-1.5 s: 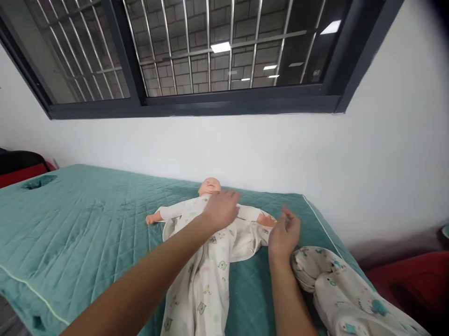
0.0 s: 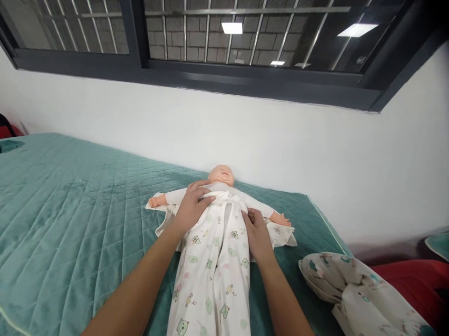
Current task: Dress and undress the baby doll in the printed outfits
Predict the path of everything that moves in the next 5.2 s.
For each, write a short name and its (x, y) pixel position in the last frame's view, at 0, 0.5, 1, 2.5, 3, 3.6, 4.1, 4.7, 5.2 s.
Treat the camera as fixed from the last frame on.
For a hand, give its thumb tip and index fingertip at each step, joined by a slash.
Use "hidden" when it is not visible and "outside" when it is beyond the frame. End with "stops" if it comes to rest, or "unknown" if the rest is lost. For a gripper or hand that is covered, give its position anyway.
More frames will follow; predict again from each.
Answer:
white printed baby pants: (213, 263) (211, 273) (212, 274) (208, 317) (206, 322) outside (212, 303) (213, 313) (202, 318)
left hand: (214, 196)/(214, 197) (215, 202)/(215, 205) (217, 205)/(212, 215) (198, 245)/(192, 248) (204, 247)/(194, 243) (189, 287)/(187, 267) (206, 248)/(202, 242) (200, 306)/(191, 311) (193, 287)/(183, 293)
right hand: (243, 210)/(243, 210) (221, 220)/(231, 196) (219, 222)/(225, 201) (223, 219)/(229, 240) (230, 281)/(232, 279) (235, 287)/(239, 300) (236, 269)/(239, 264) (231, 273)/(235, 273) (218, 304)/(227, 294)

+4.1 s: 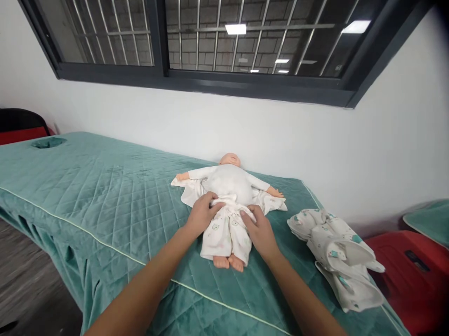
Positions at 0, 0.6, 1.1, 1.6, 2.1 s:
white printed baby pants: (227, 231) (229, 236) (222, 237) (226, 240) (222, 249)
left hand: (222, 203)/(219, 201) (221, 229)/(215, 235) (216, 221)/(208, 227) (225, 269)/(216, 234) (218, 269)/(214, 239)
right hand: (242, 213)/(244, 213) (239, 216)/(242, 219) (232, 230)/(237, 229) (239, 233)/(239, 228) (228, 271)/(234, 248)

